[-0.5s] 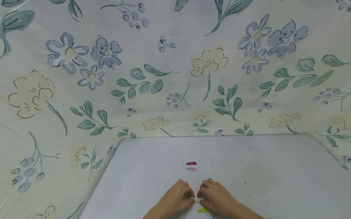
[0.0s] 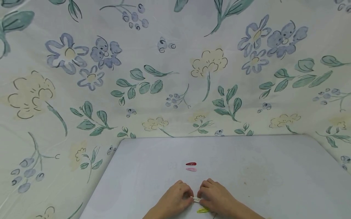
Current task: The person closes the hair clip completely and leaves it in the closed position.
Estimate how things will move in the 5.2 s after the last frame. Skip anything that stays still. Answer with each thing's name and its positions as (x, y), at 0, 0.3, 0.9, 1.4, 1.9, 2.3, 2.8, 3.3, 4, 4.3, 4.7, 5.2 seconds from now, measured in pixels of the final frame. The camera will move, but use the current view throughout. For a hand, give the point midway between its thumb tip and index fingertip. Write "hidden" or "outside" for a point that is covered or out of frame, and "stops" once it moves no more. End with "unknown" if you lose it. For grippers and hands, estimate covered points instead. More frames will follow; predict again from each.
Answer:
white snap hair clip: (196, 200) (197, 197) (199, 192) (200, 185) (202, 174) (203, 165) (205, 160) stops
left hand: (184, 196) (185, 195) (187, 189) (188, 184) (190, 173) (192, 163) (193, 160) stops
right hand: (190, 199) (190, 197) (193, 192) (194, 187) (195, 175) (196, 164) (199, 160) stops

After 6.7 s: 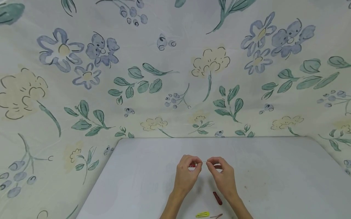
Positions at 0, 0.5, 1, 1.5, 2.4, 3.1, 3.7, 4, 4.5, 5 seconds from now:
white snap hair clip: (204, 161) (203, 162) (202, 162) (200, 161) (197, 161) (192, 165) (191, 172) (191, 173) stops
left hand: (192, 162) (191, 161) (189, 162) (190, 161) (185, 161) (181, 165) (179, 171) (179, 173) stops
right hand: (198, 160) (197, 160) (196, 162) (194, 162) (192, 162) (187, 166) (187, 172) (187, 174) stops

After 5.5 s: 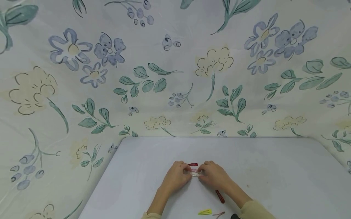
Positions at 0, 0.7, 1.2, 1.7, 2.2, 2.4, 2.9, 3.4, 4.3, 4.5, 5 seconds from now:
dark red snap hair clip: (220, 196) (220, 196) (220, 196) (220, 196) (220, 196) (220, 196) (220, 194) (221, 191) (212, 178) (211, 177) (208, 167)
left hand: (182, 172) (187, 168) (195, 173) (204, 181) (208, 188) (208, 190) (207, 191) (207, 189) (199, 175) (198, 174) (195, 167)
right hand: (190, 174) (200, 168) (207, 175) (211, 182) (215, 190) (215, 192) (214, 193) (215, 193) (207, 181) (205, 179) (202, 167)

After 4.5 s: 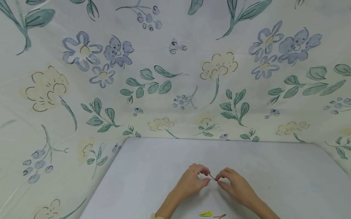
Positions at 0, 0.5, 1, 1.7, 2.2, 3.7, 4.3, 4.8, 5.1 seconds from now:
dark red snap hair clip: (213, 178) (210, 169) (208, 163) (208, 162) stops
left hand: (200, 175) (197, 168) (195, 163) stops
right hand: (207, 180) (204, 168) (202, 161) (202, 160) (201, 161) (199, 161) (201, 160) (200, 161) (198, 162)

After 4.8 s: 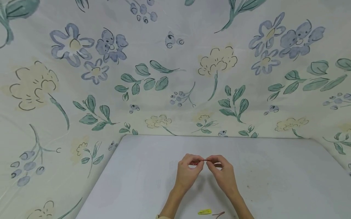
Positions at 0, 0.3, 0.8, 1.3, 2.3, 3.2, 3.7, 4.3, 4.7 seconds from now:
right hand: (198, 159) (196, 160) (201, 159) (202, 155) (203, 164) stops

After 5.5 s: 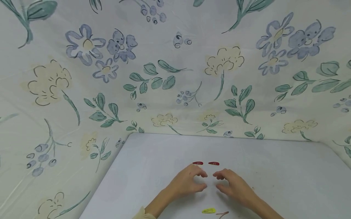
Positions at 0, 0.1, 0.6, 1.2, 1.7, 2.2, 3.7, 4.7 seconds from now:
yellow snap hair clip: (208, 210) (208, 210) (208, 210) (208, 210) (209, 212) (209, 211) (208, 186) (211, 160)
left hand: (196, 180) (196, 183) (195, 201) (195, 208) (195, 208) (195, 208) (196, 184) (200, 159)
right hand: (206, 180) (206, 183) (204, 198) (202, 210) (203, 210) (203, 211) (202, 188) (206, 159)

